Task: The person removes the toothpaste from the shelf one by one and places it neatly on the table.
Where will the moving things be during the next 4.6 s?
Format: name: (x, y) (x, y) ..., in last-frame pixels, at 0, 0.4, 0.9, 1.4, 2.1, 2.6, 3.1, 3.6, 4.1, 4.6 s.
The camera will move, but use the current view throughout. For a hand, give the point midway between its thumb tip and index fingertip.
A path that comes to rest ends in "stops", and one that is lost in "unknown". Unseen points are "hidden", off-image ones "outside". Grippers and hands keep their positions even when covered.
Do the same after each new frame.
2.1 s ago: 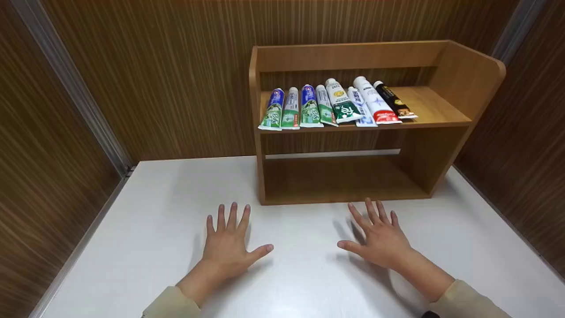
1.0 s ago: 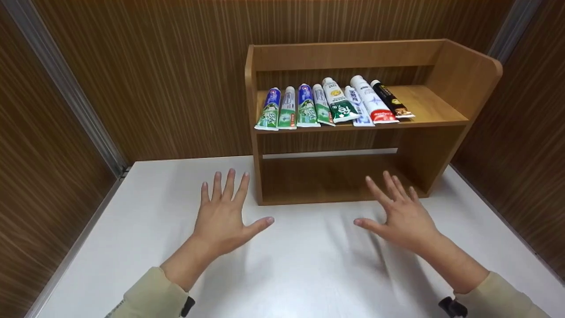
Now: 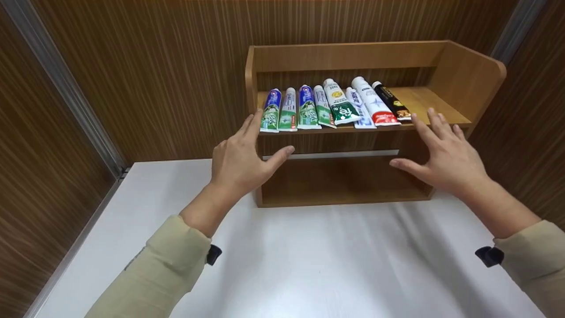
blue and green toothpaste tube: (272, 110) (272, 110) (272, 110) (272, 110) (272, 110) (270, 115) (269, 119) (270, 119) (266, 127) (253, 136)
left hand: (281, 126) (285, 121) (287, 118) (288, 115) (282, 116) (280, 121) (280, 124) (279, 126) (268, 133) (252, 145)

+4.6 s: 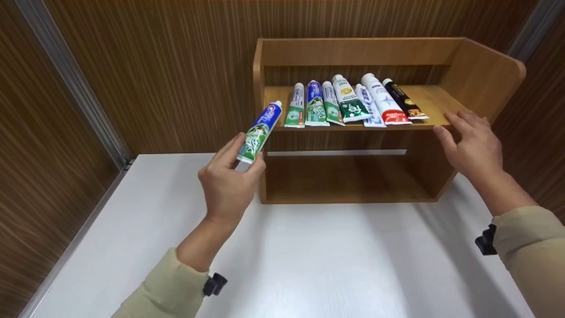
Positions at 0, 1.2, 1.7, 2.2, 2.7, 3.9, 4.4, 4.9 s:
blue and green toothpaste tube: (260, 132) (211, 168) (218, 180) (225, 188) (229, 197) (234, 202) (238, 202) (246, 204)
left hand: (259, 141) (211, 178) (220, 185) (227, 191) (230, 200) (236, 216) (241, 217) (250, 217)

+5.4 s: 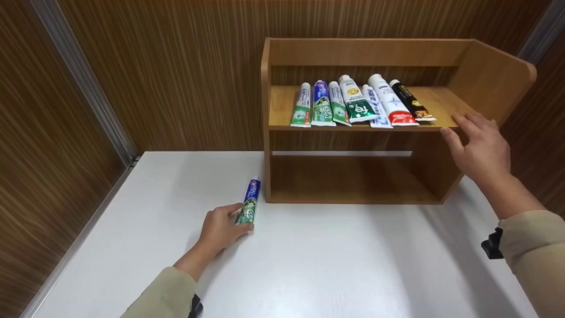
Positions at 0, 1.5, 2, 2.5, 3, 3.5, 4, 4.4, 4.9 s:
left hand: (252, 212) (306, 120) (315, 101) (319, 91) (317, 95) (319, 97) (317, 97) (314, 97) (310, 99)

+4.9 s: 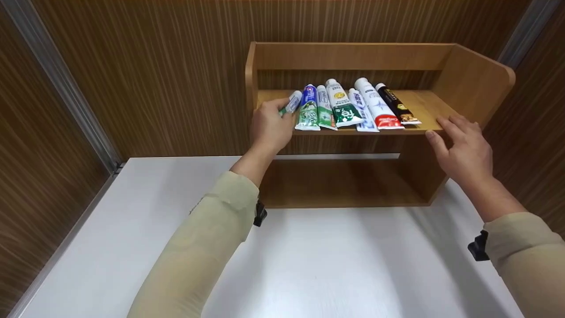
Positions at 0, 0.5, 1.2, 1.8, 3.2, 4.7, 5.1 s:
slim white and green toothpaste tube: (290, 105) (285, 106) (269, 114) (246, 134) (195, 166) (207, 201) (207, 208)
left hand: (297, 104) (290, 104) (274, 114) (249, 134) (199, 164) (211, 197) (209, 206)

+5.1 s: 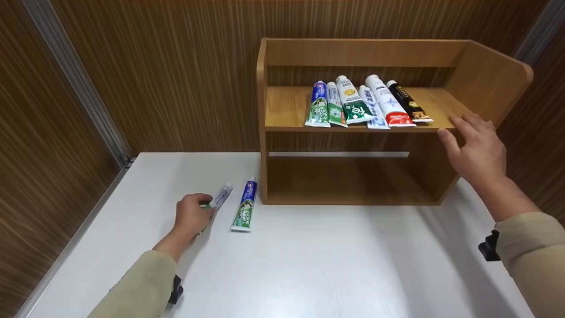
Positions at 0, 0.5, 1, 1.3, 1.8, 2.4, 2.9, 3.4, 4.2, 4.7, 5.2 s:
slim white and green toothpaste tube: (216, 202) (214, 208) (224, 206) (226, 206) (228, 206) (228, 219) stops
left hand: (218, 201) (219, 202) (230, 201) (231, 201) (231, 202) (243, 178) (288, 149) (328, 114) (337, 112) stops

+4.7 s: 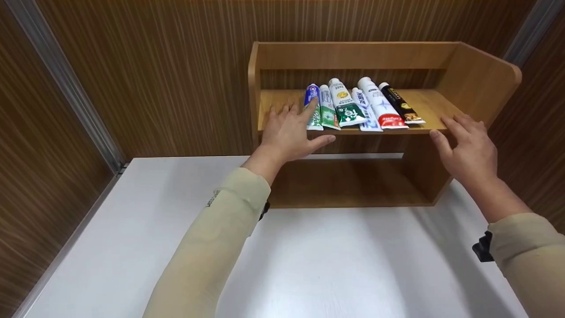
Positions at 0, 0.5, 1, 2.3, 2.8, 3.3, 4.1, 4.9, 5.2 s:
blue and green toothpaste tube: (313, 107) (312, 108) (310, 113) (307, 125) (297, 132) (279, 139) (222, 163) (195, 175) (193, 181)
left hand: (331, 116) (330, 116) (328, 121) (318, 132) (304, 139) (283, 147) (225, 171) (200, 179) (198, 183)

